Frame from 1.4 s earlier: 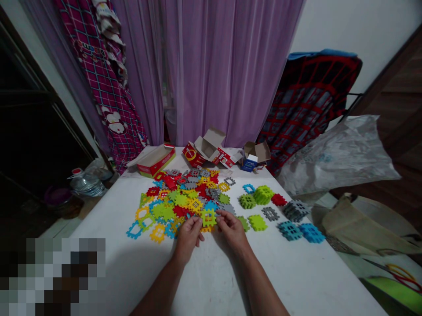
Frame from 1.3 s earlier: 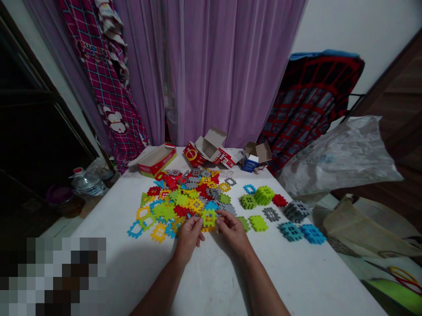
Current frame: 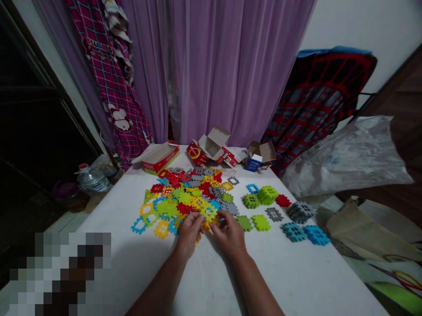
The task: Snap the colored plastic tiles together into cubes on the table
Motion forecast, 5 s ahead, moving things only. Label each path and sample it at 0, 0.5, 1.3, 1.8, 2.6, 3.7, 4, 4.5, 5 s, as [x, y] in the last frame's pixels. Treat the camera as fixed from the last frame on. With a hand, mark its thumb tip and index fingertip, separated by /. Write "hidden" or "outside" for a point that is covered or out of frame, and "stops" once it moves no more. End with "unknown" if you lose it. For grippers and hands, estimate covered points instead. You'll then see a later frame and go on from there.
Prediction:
green lattice tile: [209, 212] [210, 212] [271, 191] [268, 192] [265, 195] [249, 197] stops
left hand: [205, 215]/[202, 219] [206, 214]/[203, 218] [186, 225]/[188, 224] [184, 224]/[186, 223] [186, 224]/[186, 222] [185, 225]/[187, 222] [186, 225]/[188, 222] [181, 218]/[183, 218] [157, 211]/[159, 208]
right hand: [212, 224]/[215, 214] [214, 221]/[217, 215] [274, 194]/[280, 196] [273, 195]/[278, 194] [270, 203]/[268, 204] [255, 197]/[254, 188] [257, 196]/[257, 188] [241, 204]/[234, 203] [227, 218]/[224, 214]

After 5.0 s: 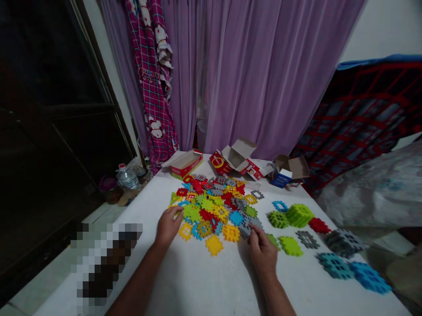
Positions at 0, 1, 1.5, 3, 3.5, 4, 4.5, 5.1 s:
green open-frame tile: hidden hidden [202, 195] [235, 223] [236, 218] [242, 219] [304, 209] [302, 208]
left hand: [182, 212]/[184, 210] [193, 200]/[193, 199] [199, 197]/[199, 194] [235, 225]/[228, 226] [230, 217]/[227, 221] [236, 217]/[233, 221] [227, 240]/[228, 233] [227, 240]/[229, 234]
right hand: [252, 231]/[248, 227] [253, 231]/[249, 226] [251, 231]/[246, 225] [243, 227]/[242, 223] [242, 229]/[245, 223] [242, 231]/[245, 225] [310, 215]/[317, 218] [305, 215]/[313, 216]

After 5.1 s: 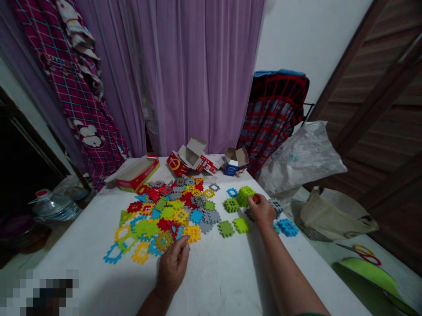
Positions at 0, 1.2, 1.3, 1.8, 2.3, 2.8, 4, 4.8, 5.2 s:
solid green tile: [167, 212] [167, 212] [167, 212] [167, 212] [167, 212] [167, 212] hidden [199, 224] [201, 224]
left hand: [186, 247]/[189, 238] [162, 234]/[166, 229] [153, 231]/[157, 226] [147, 216]/[149, 211] [157, 209]/[157, 209] [149, 210]/[152, 207] [177, 210]/[177, 199] [190, 230]/[196, 228] [192, 223]/[192, 221]
right hand: [249, 197]/[255, 195] [215, 227]/[214, 222] [213, 230]/[212, 226] [210, 232]/[210, 229] [209, 231]/[208, 229] [210, 232]/[208, 229] [210, 230]/[207, 228] [205, 225]/[204, 221] [207, 225]/[207, 221]

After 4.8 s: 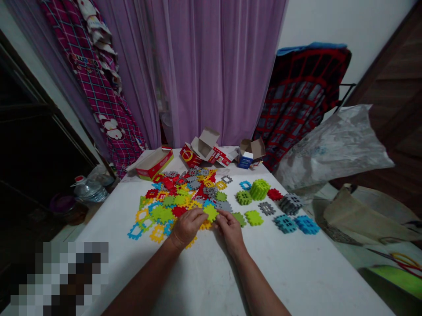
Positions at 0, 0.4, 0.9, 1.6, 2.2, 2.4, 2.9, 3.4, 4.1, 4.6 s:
solid green tile: [210, 212] [212, 213] [220, 214] [254, 214] stops
left hand: [201, 218]/[207, 216] [203, 211]/[204, 209] [213, 212]/[213, 215] [168, 223]/[168, 217] [167, 223]/[168, 217] [168, 223]/[169, 218] [163, 221]/[165, 216] [151, 214]/[154, 210] stops
right hand: [215, 214]/[215, 211] [218, 214]/[218, 211] [221, 224]/[226, 214] [255, 221]/[264, 219] [255, 223]/[264, 220] [255, 223]/[264, 219] [259, 223]/[265, 220] [185, 209]/[191, 203] [183, 206]/[187, 204] [182, 206]/[185, 202]

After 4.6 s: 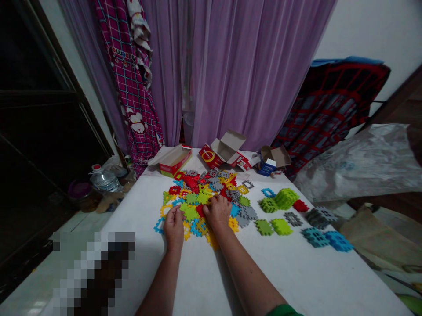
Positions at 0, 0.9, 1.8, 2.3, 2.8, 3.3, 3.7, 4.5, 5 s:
solid green tile: [204, 198] [257, 219] [282, 223] stops
solid green tile: [191, 212] [191, 212] [191, 212] [191, 212] [191, 212] [191, 212] [190, 213] [225, 221] [236, 224]
left hand: [179, 209]/[180, 206] [179, 209]/[179, 206] [180, 209]/[179, 206] [180, 209]/[179, 206] [179, 210]/[179, 207] [176, 209]/[176, 206] [189, 219]/[184, 209] [220, 218]/[216, 220] [232, 221]/[226, 223]
right hand: [206, 205]/[208, 202] [261, 229]/[262, 227] [287, 233]/[290, 234] [285, 232]/[289, 234] [288, 234]/[288, 237] [253, 233]/[253, 233] [250, 234]/[249, 234] [237, 236]/[240, 229] [243, 234]/[244, 230]

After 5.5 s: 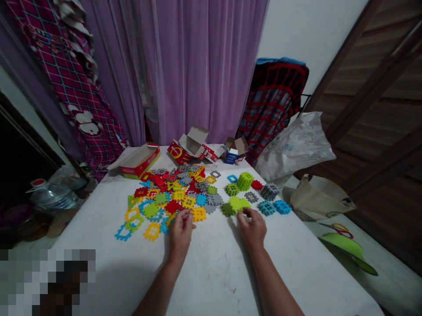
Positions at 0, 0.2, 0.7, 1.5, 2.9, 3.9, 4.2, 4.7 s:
solid green tile: [235, 204] [244, 203] stops
solid green tile: [151, 210] [151, 210] [151, 210] [151, 210] [151, 210] [152, 211] [188, 212] [205, 214]
left hand: [192, 215]/[190, 212] [181, 219]/[179, 215] [180, 219]/[177, 215] [179, 219]/[177, 215] [179, 219]/[177, 215] [151, 215]/[147, 210] [186, 219]/[182, 211] [205, 221]/[198, 214]
right hand: [240, 211]/[241, 210] [251, 209]/[252, 210] [249, 209]/[251, 210] [242, 209]/[251, 200] [250, 215]/[250, 207] [231, 217]/[228, 212] [214, 220]/[211, 217] [213, 220]/[212, 220]

